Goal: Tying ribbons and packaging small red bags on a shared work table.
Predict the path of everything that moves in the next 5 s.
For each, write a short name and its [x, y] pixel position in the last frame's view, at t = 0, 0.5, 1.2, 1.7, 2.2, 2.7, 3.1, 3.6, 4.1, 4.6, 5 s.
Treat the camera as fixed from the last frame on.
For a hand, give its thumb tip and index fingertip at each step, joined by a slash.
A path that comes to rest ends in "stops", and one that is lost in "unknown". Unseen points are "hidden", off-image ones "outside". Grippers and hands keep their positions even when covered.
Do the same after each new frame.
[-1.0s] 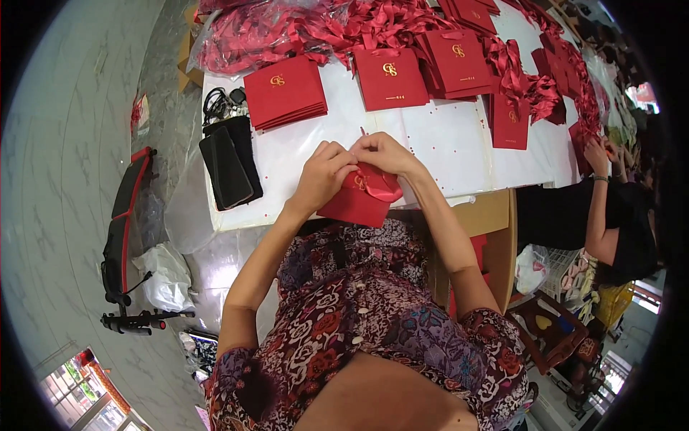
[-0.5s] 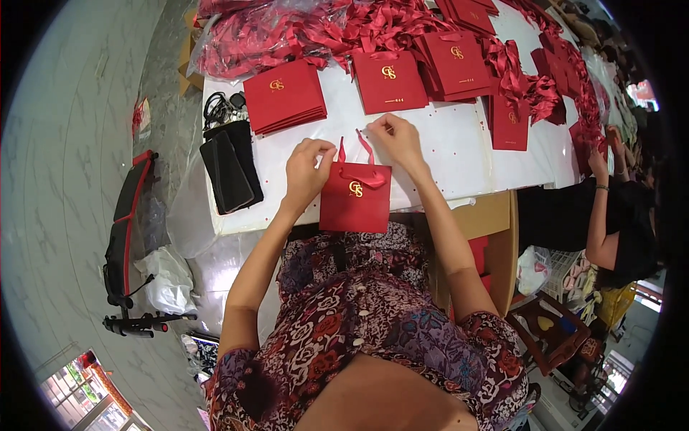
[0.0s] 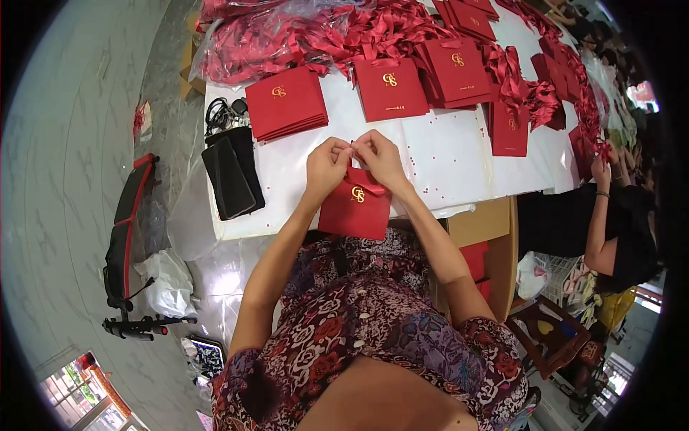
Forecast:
red paper gift bag with gold logo: [355, 206] [358, 190] [336, 171] [350, 188] [351, 189] [351, 188] [351, 189] [348, 187] [343, 198] [342, 194] [339, 193]
red satin ribbon handle: [367, 183] [374, 171] [372, 118] [333, 143] stops
bunch of red satin ribbons: [350, 36] [350, 36] [350, 36] [350, 36] [353, 35] [341, 35] [341, 62] [356, 108] stops
single red satin ribbon: hidden hidden hidden hidden hidden hidden hidden hidden [378, 151] [381, 151] [364, 196]
small stack of red gift bags: [391, 88] [391, 88] [391, 88] [391, 88] [391, 88] [391, 88] [391, 88] [400, 88] [401, 94] stops
left hand: [349, 149]/[346, 149] [345, 154]/[339, 143] [328, 195]/[328, 162] [379, 224]/[386, 204] [379, 224]/[386, 207] [380, 223]/[385, 205] [378, 223]/[385, 205] [373, 224]/[380, 207] [360, 238]/[370, 224] [359, 218]/[365, 206] [361, 173]/[376, 184]
right hand: [355, 144]/[358, 146] [380, 131]/[376, 135] [384, 90]/[380, 92] [367, 87]/[367, 73] [355, 67]/[368, 30] [340, 53]/[341, 42] [342, 102]/[337, 97] [382, 138]/[379, 97] [397, 129]/[395, 105] [387, 169]/[390, 160] [369, 214]/[369, 209]

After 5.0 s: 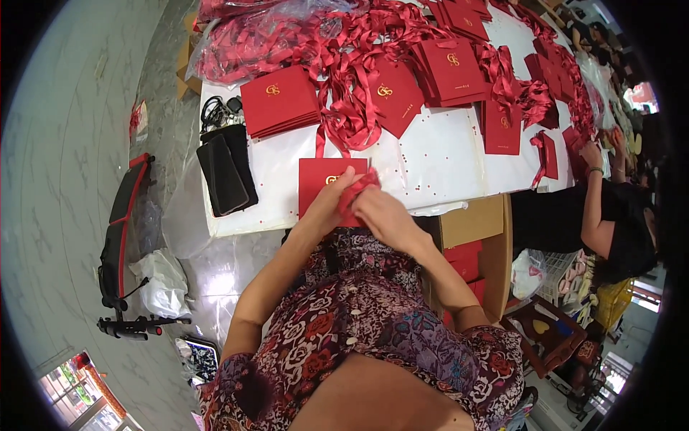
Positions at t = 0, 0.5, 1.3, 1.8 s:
left hand: [353, 171]/[368, 182] [363, 183]/[368, 184] [347, 178]/[347, 167] [344, 180]/[346, 168]
right hand: [361, 212]/[361, 207] [365, 176]/[362, 171] [359, 176]/[363, 179] [355, 176]/[361, 176]

